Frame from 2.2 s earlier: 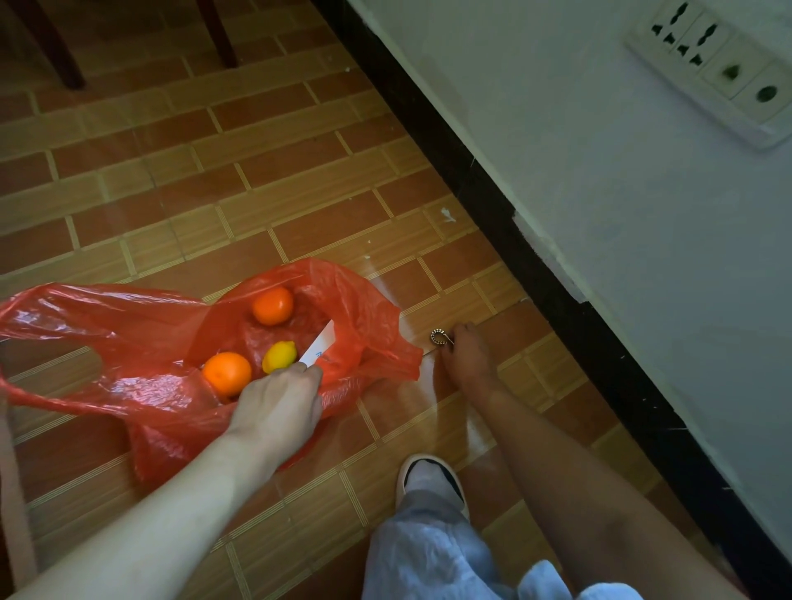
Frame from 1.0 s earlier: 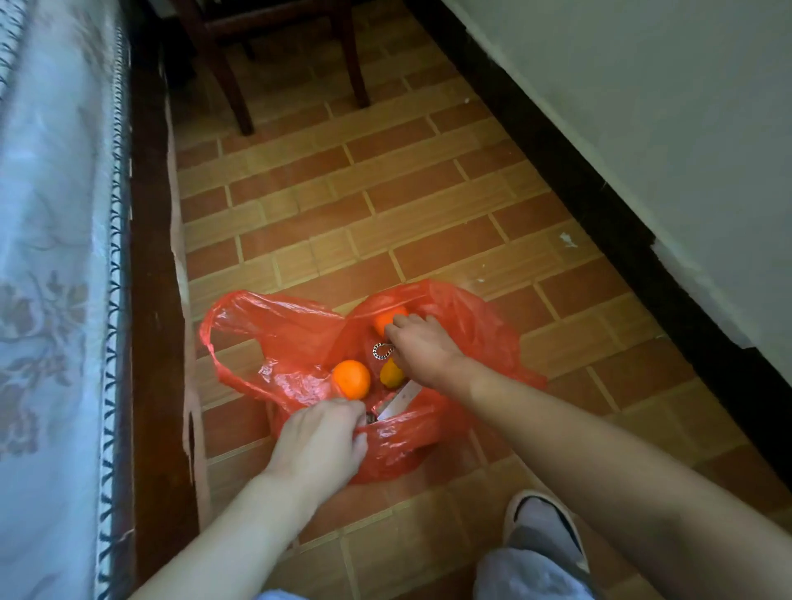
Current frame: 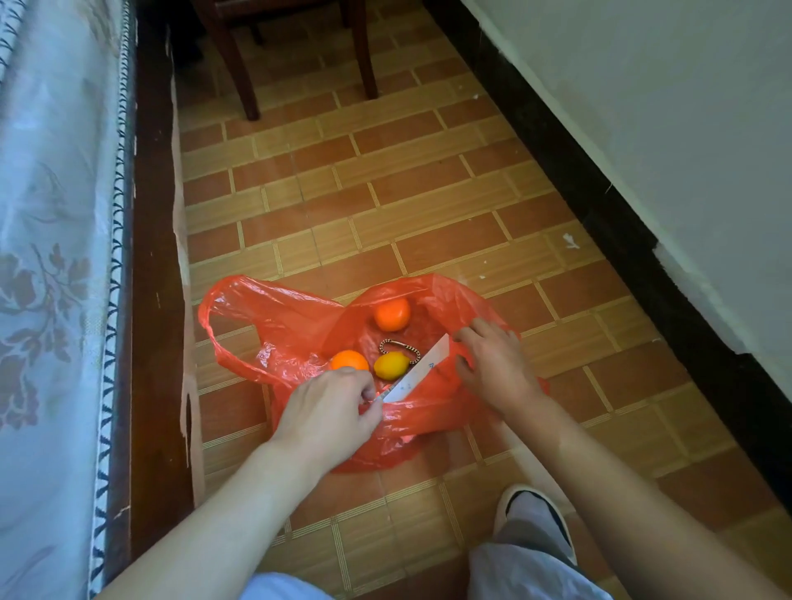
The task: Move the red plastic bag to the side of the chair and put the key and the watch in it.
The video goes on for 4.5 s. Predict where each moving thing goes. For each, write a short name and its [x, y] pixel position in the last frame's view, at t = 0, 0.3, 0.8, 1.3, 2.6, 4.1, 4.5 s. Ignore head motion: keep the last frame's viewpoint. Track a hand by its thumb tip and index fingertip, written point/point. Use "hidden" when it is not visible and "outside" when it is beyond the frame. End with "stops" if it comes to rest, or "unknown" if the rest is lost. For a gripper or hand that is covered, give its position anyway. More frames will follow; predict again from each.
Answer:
red plastic bag: [368, 367] [368, 367] [363, 372] [356, 375] [407, 349] hidden hidden
left hand: [382, 396]/[371, 398] [360, 381]/[356, 386] [271, 352]/[260, 325] [239, 353]/[208, 304] [340, 288]/[339, 282] unknown
right hand: [461, 358]/[458, 344] [492, 377]/[488, 346] [487, 348]/[486, 349] [444, 343]/[452, 348] [462, 277]/[469, 279] unknown

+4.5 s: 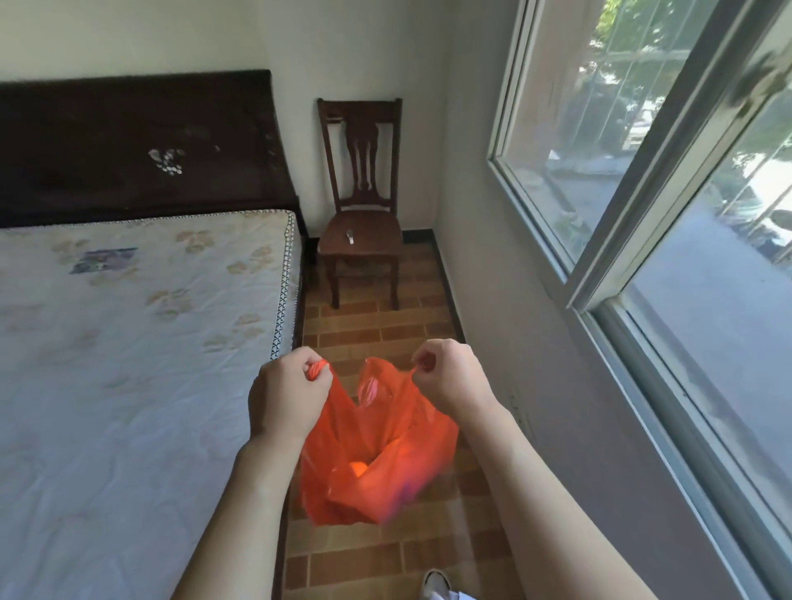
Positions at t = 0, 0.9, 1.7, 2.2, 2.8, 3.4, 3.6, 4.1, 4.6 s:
red plastic bag: [375, 443] [348, 308] [337, 221] [350, 200] [321, 206] [311, 220] [318, 227] [326, 252] [333, 272]
left hand: [324, 369]/[321, 377] [306, 251]/[306, 256] [311, 192]/[310, 194] [314, 182]/[314, 182] [285, 190]/[284, 187] [282, 211]/[281, 210] [289, 222]/[289, 221] [302, 251]/[303, 249] [310, 264]/[310, 264]
right hand: [427, 370]/[414, 369] [394, 262]/[383, 257] [376, 201]/[367, 199] [382, 186]/[372, 183] [359, 190]/[349, 188] [350, 215]/[341, 214] [354, 227]/[346, 226] [354, 256]/[347, 253] [358, 273]/[353, 271]

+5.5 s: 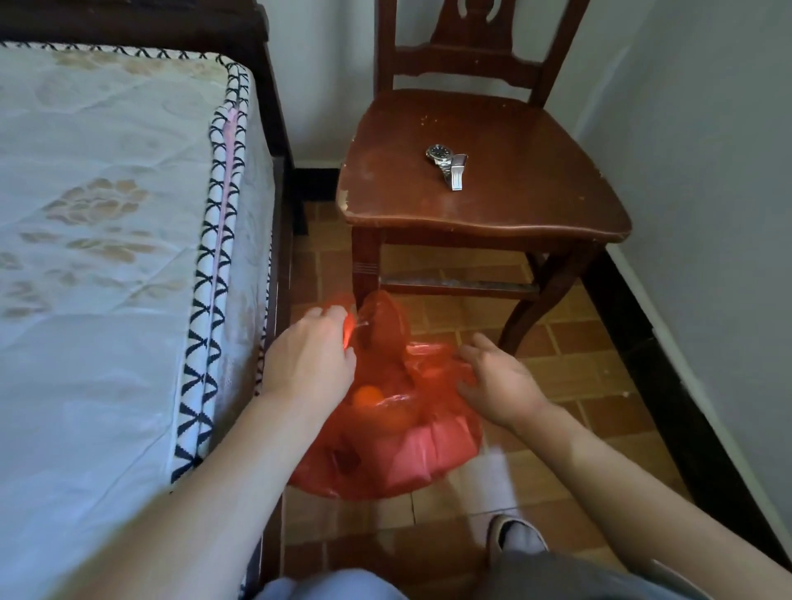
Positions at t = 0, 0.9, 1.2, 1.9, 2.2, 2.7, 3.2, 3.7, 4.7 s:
red plastic bag: [390, 408] [393, 391] [394, 400] [390, 400] [395, 407] [395, 399] [391, 409] [397, 418] [414, 413]
left hand: [350, 343]/[343, 316] [395, 410]/[398, 379] [364, 421]/[375, 415] [382, 418]/[391, 413] [366, 438]/[380, 450] [417, 423]/[414, 408] [343, 444]/[354, 370] [344, 484]/[344, 424] [400, 401]/[383, 336]
right hand: [458, 382]/[451, 359] [415, 372]/[398, 324] [430, 365]/[404, 343] [409, 379]/[385, 356] [432, 387]/[407, 366] [421, 427]/[400, 387] [433, 466]/[407, 424] [442, 483]/[418, 435] [395, 499]/[373, 447]

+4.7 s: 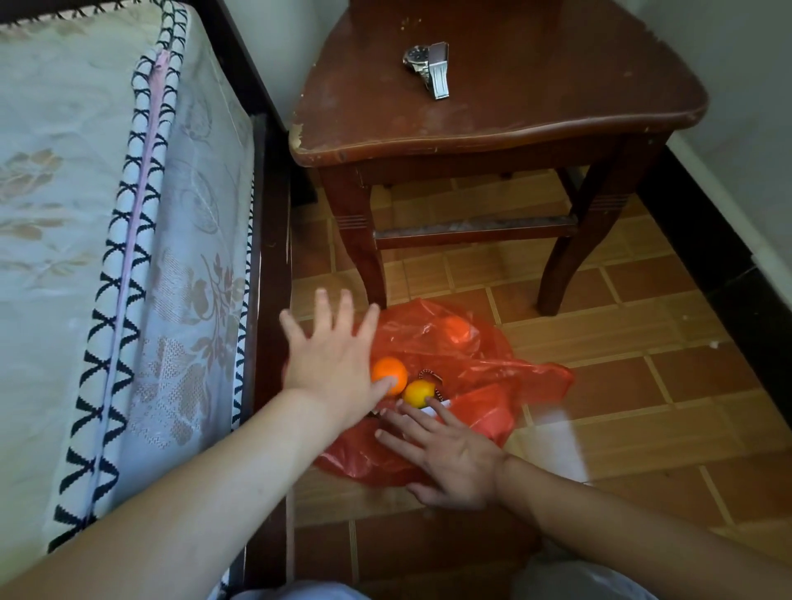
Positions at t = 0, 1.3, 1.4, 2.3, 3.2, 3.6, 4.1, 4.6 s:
red plastic bag: [418, 386] [411, 394] [412, 396] [417, 405] stops
silver metal wristwatch: [428, 66] [428, 66] [428, 66] [428, 66] [417, 62] [423, 87] [390, 179] [438, 326]
left hand: [399, 373]/[374, 299] [363, 407]/[341, 352] [363, 414]/[338, 358] [384, 369]/[364, 316] [368, 259]/[346, 224] [368, 255]/[355, 225] [364, 261]/[354, 232] [365, 336]/[358, 320]
right hand: [411, 482]/[383, 425] [443, 422]/[441, 343] [453, 432]/[451, 350] [432, 366]/[427, 293] [428, 89]/[431, 70] [450, 117]/[451, 98] [428, 173]/[419, 156] [456, 313]/[448, 307]

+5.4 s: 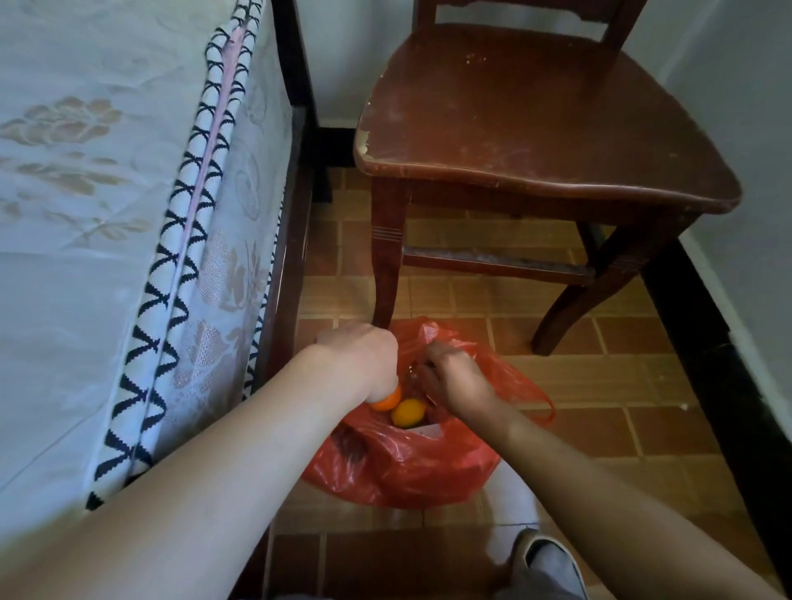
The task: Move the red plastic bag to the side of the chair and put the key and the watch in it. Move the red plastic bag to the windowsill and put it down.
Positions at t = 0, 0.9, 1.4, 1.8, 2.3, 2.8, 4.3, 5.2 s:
red plastic bag: [408, 427] [408, 427] [408, 427] [417, 415] [426, 420] [436, 414] hidden hidden
left hand: [386, 373]/[382, 359] [376, 398]/[369, 372] unknown
right hand: [427, 369]/[428, 371] [475, 395]/[473, 388] [508, 392]/[524, 374] [526, 401]/[527, 385] [515, 376]/[510, 365] [495, 344]/[490, 329] unknown

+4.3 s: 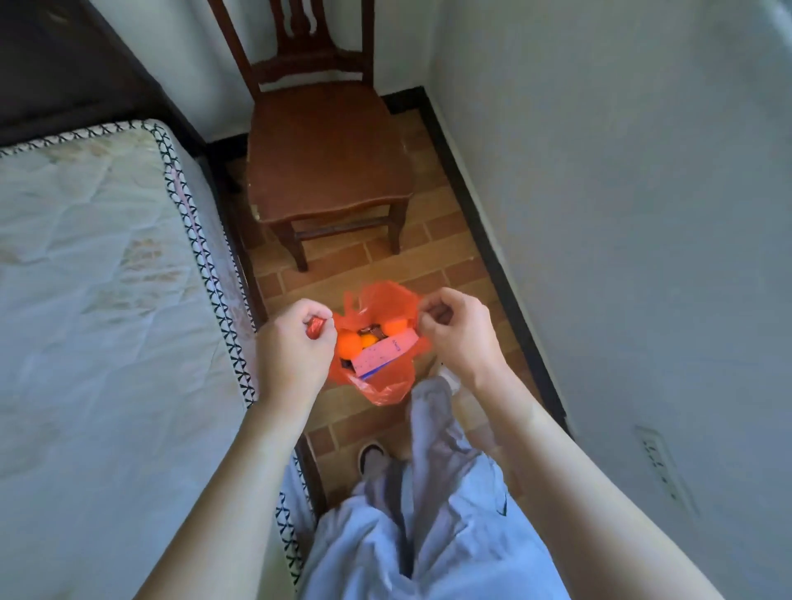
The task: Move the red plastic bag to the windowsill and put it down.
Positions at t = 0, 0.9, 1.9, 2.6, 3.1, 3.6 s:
red plastic bag: [377, 343] outside outside outside outside outside
left hand: [326, 324]/[331, 320] outside outside outside outside outside
right hand: [430, 322]/[421, 318] outside outside outside outside outside

